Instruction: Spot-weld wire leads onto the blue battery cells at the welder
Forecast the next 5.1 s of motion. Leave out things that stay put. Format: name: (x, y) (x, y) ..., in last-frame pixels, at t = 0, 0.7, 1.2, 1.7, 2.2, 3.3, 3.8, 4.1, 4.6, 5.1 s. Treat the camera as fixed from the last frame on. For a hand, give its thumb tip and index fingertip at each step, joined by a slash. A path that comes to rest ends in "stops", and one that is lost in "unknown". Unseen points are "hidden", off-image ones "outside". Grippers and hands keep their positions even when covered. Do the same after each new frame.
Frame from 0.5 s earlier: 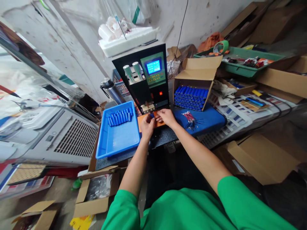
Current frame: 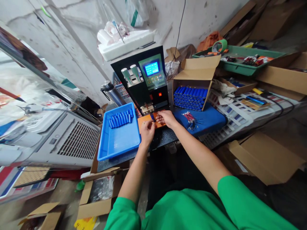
red and black wire lead: (156, 121) (154, 122) (155, 122) (157, 116) (156, 114) (152, 114) (152, 115) (153, 115) (156, 113) hidden
right hand: (156, 112)/(157, 114) (152, 121)/(155, 120) (155, 116)/(157, 119) (157, 112)/(160, 115) (157, 112)/(159, 116) (152, 113)/(154, 116) (152, 113)/(153, 116) (152, 113)/(153, 116) (157, 112)/(158, 113) (154, 116)/(156, 117)

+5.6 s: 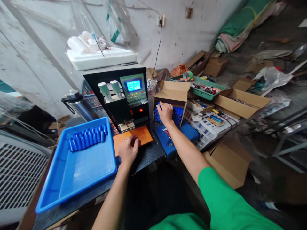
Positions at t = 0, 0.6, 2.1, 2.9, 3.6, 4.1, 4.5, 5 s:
bunch of blue battery cells: hidden hidden (78, 150) (78, 150) (78, 150) (73, 153) (95, 140) (117, 131)
left hand: (137, 139)/(135, 136) (137, 139)/(135, 136) (90, 149)/(70, 152) (93, 147)/(70, 149) (90, 151)/(72, 149) (85, 151)/(69, 152) (103, 137)/(95, 136) (123, 128)/(118, 127)
right hand: (157, 105)/(158, 102) (158, 112)/(156, 109) (184, 133)/(183, 132) (184, 133)/(184, 133) (184, 133)/(184, 132) stops

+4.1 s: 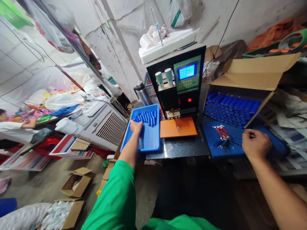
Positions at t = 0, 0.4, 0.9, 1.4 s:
bunch of blue battery cells: (136, 121) (148, 115) (163, 112) (163, 114)
left hand: (141, 122)/(134, 119) (153, 114)/(148, 112) (169, 110)/(164, 109) (169, 114)/(165, 111)

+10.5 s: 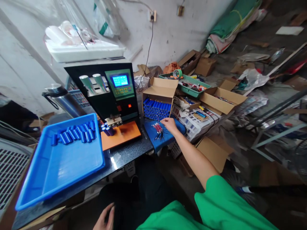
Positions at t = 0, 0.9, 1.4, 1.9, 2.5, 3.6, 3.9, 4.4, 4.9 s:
red and black wire lead: (160, 123) (142, 133) (133, 142) (129, 148) (133, 148) (122, 129) stops
blue battery cell: hidden hidden hidden hidden (111, 136) (118, 134) stops
left hand: (116, 207)/(115, 204) (132, 150)/(131, 145) (131, 146)/(131, 148) (119, 143)/(118, 143) (114, 135)/(106, 137) (122, 136)/(122, 132) stops
right hand: (160, 120)/(161, 123) (145, 130)/(146, 131) (133, 145)/(133, 145) (130, 146)/(132, 147) (132, 147)/(134, 149) (124, 127)/(124, 130) (120, 128)/(121, 130) stops

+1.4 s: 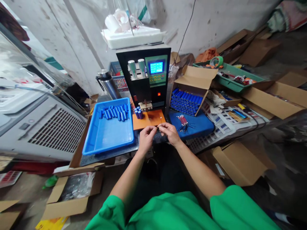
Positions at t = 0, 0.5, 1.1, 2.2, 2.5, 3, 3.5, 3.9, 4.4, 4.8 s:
red and black wire lead: (159, 125) (155, 129) (157, 130) (150, 111) (149, 112) (148, 111) (148, 112) (148, 111) (150, 113) (152, 114)
blue battery cell: hidden hidden (139, 116) (145, 116) stops
left hand: (157, 128)/(156, 130) (147, 123)/(145, 123) (142, 116)/(135, 116) (148, 118)/(148, 115) stops
right hand: (159, 127)/(158, 128) (156, 128)/(157, 130) (157, 129)/(158, 131) (152, 110)/(151, 113) (148, 111)/(148, 113) (148, 110)/(148, 113) (148, 111)/(148, 113) (148, 111)/(148, 113) (149, 113)/(149, 115) (151, 113)/(153, 119)

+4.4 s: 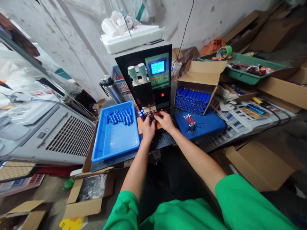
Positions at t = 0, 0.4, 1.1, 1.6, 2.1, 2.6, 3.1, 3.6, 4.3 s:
red and black wire lead: (155, 115) (157, 116) (157, 121) (157, 120) (156, 122) (158, 122) (158, 123) (157, 123) (161, 119)
left hand: (154, 120)/(153, 117) (154, 120)/(153, 116) (157, 125)/(157, 123) (157, 124)/(158, 124) (156, 123)/(156, 124) (157, 123)/(157, 124) (157, 123)/(158, 124) (156, 124)/(157, 125) (159, 127)/(159, 123)
right hand: (154, 115)/(154, 117) (156, 115)/(158, 120) (156, 112)/(159, 117) (155, 113)/(158, 118) (154, 120)/(157, 121) (156, 118)/(159, 120) (156, 118)/(159, 120) (157, 122)/(158, 123) (160, 115)/(161, 117)

